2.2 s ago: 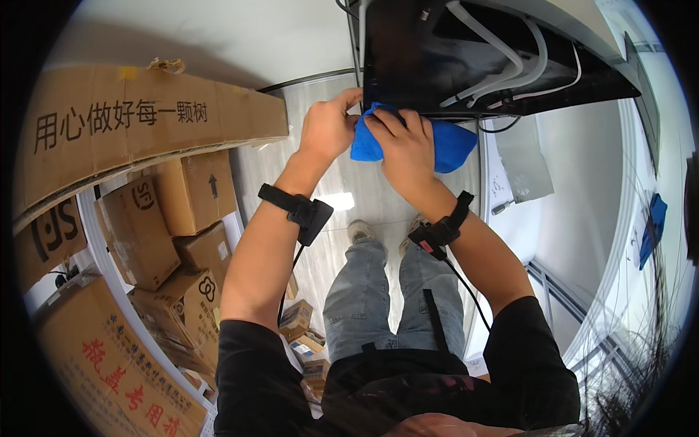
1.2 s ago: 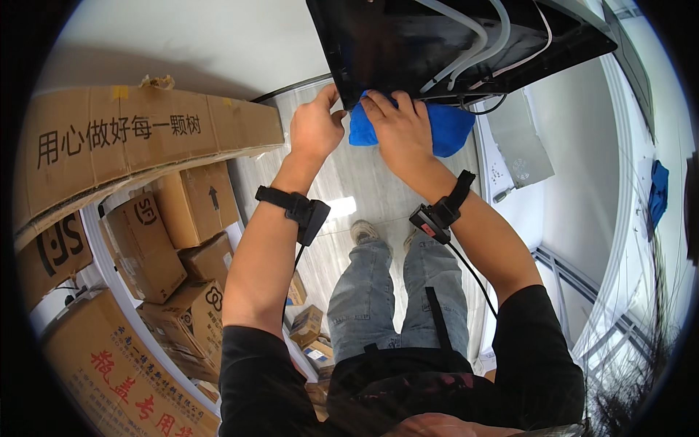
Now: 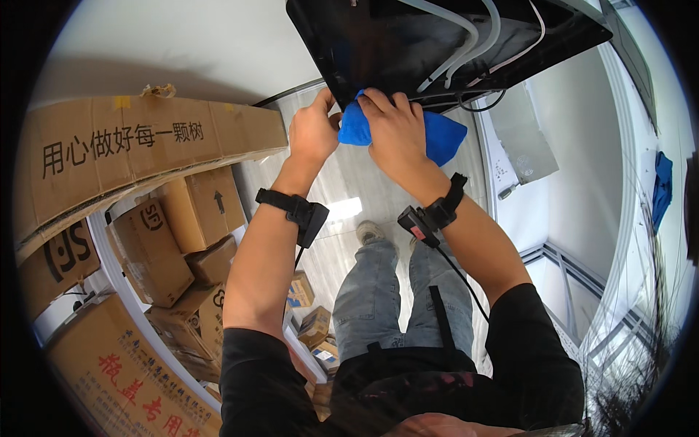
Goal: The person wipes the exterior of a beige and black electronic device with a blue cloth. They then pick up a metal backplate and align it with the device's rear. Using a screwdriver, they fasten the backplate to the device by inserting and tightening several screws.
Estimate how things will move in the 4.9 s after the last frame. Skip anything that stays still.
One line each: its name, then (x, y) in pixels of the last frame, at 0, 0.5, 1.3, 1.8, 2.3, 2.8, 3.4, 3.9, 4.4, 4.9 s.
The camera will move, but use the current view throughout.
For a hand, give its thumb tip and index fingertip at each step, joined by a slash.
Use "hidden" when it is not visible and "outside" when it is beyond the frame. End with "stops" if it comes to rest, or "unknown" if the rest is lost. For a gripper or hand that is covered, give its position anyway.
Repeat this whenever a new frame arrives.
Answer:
blue cleaning cloth: (404, 130) (411, 130) (373, 115) (380, 124) (376, 96) (394, 98) (366, 91) (368, 101) (363, 102) (349, 103)
left hand: (337, 116)/(334, 94) (337, 114)/(334, 91) (340, 117)/(339, 92) (340, 118)/(340, 92) (340, 98)/(334, 64) (328, 101)/(323, 85) (333, 90)/(317, 61) (324, 89)/(312, 64) stops
right hand: (379, 127)/(365, 100) (380, 128)/(365, 103) (382, 120)/(351, 99) (388, 132)/(356, 110) (386, 102)/(348, 79) (373, 112)/(338, 90) (358, 100)/(327, 66) (371, 113)/(331, 75) (370, 112)/(322, 68) (359, 113)/(324, 70)

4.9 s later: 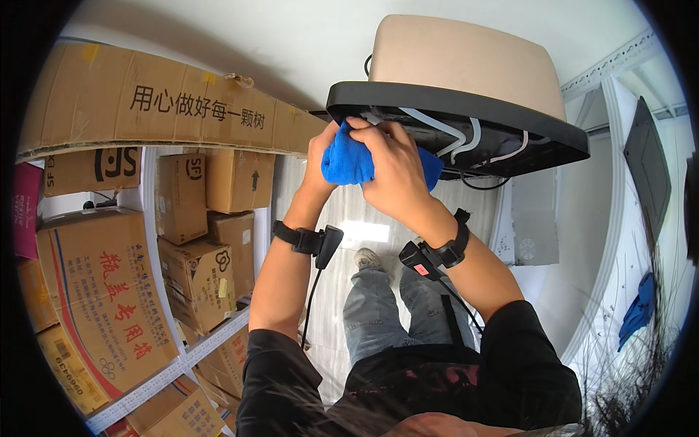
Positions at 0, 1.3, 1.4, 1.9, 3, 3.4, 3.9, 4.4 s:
blue cleaning cloth: (364, 160) (373, 176) (368, 157) (497, 225) (534, 202) (526, 216) (530, 198) (509, 205)
left hand: (358, 140)/(357, 119) (356, 139)/(354, 122) (356, 143)/(347, 136) (323, 146)/(309, 109) (533, 133)/(549, 115) (534, 132)/(549, 114) (529, 129)/(545, 110) (530, 133)/(548, 117)
right hand: (370, 167)/(354, 135) (382, 178)/(362, 145) (375, 164)/(359, 129) (499, 240)/(519, 211) (518, 185)/(531, 165) (510, 199)/(529, 178) (513, 178)/(530, 155) (497, 198)/(512, 175)

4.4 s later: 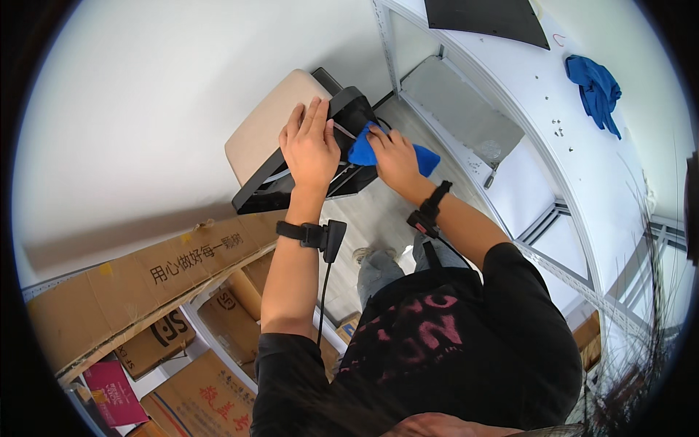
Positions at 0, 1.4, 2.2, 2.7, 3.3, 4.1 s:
right hand: (381, 157)/(370, 137) (368, 146)/(365, 124) (378, 164)/(372, 136) (378, 153)/(370, 131) (385, 167)/(379, 142) (381, 160)/(374, 137)

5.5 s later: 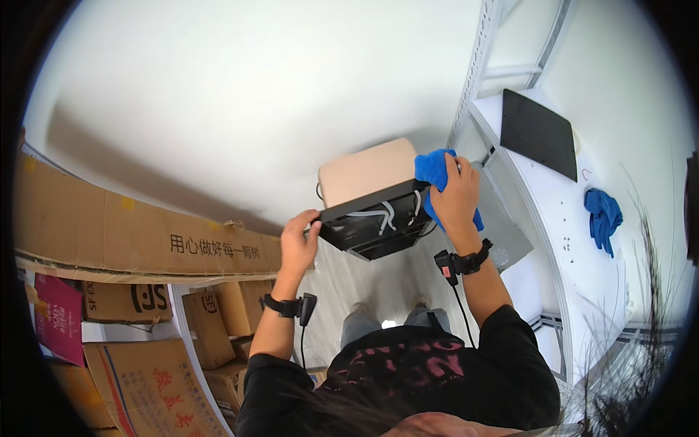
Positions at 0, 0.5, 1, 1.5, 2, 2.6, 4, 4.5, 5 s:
blue cleaning cloth: (440, 180) (417, 198) (397, 213) (362, 226) (461, 189) (354, 227) (432, 176) (396, 183) (362, 180)
left hand: (318, 223)/(316, 214) (341, 222)/(338, 210) (341, 224)/(337, 210) (338, 222)/(337, 210) (332, 220)/(332, 208) (332, 219)/(330, 208) (341, 222)/(340, 207) stops
right hand: (439, 183)/(448, 154) (417, 205)/(412, 173) (399, 215)/(386, 191) (361, 230)/(355, 201) (457, 191)/(457, 163) (344, 229)/(336, 202) (431, 189)/(425, 158) (397, 187)/(385, 163) (354, 185)/(341, 166)

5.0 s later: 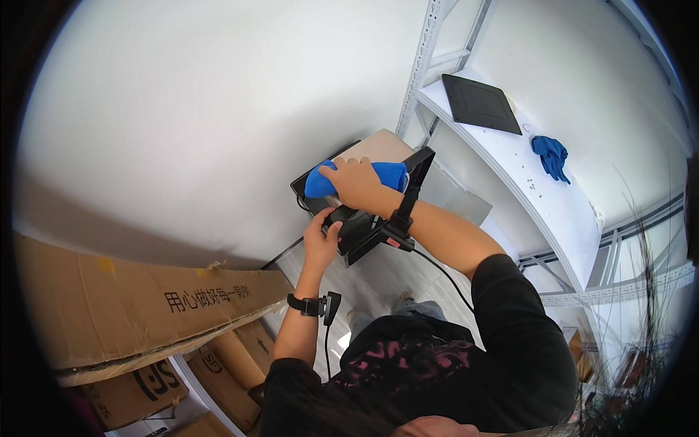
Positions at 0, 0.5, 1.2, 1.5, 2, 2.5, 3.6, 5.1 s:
blue cleaning cloth: (352, 178) (389, 175) (432, 164) (388, 196) (373, 211) (361, 235) (372, 219) (389, 210)
left hand: (339, 222)/(334, 209) (337, 221)/(331, 209) (338, 222)/(335, 210) (337, 221)/(331, 209) (332, 221)/(327, 208) (326, 225)/(323, 211) (327, 223)/(323, 210) (361, 199)/(363, 187)
right hand: (345, 185)/(327, 170) (388, 182)/(370, 164) (433, 170)/(425, 146) (392, 205)/(379, 182) (381, 223)/(371, 197) (364, 248)/(353, 224) (366, 224)/(355, 197) (377, 211)/(366, 191)

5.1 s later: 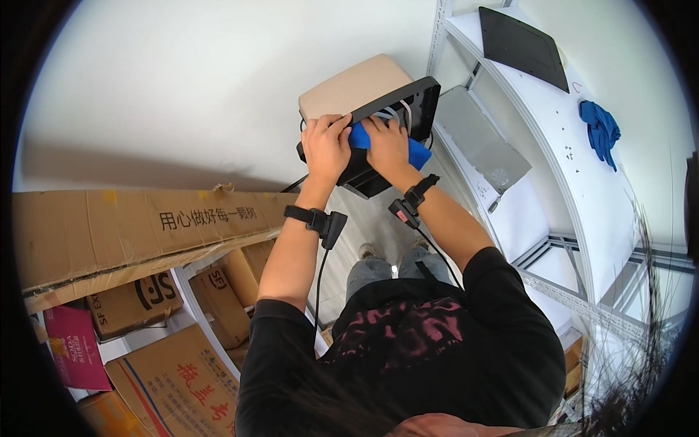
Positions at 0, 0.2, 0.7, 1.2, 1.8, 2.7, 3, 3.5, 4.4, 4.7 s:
blue cleaning cloth: (387, 144) (383, 151) (406, 127) (391, 135) (404, 129) (401, 132) (429, 119) (413, 115) (401, 123) (450, 105)
left hand: (347, 128)/(349, 116) (346, 129)/(350, 117) (348, 141)/(349, 116) (333, 135)/(343, 113) (335, 133)/(343, 114) (336, 137)/(345, 114) (337, 138)/(344, 116) (340, 136)/(344, 116) stops
right hand: (374, 144)/(362, 120) (365, 157)/(351, 133) (407, 133)/(396, 105) (393, 141)/(378, 114) (398, 131)/(386, 107) (407, 135)/(398, 108) (438, 127)/(440, 99) (414, 119)/(403, 94) (395, 125)/(384, 103) (451, 101)/(447, 75)

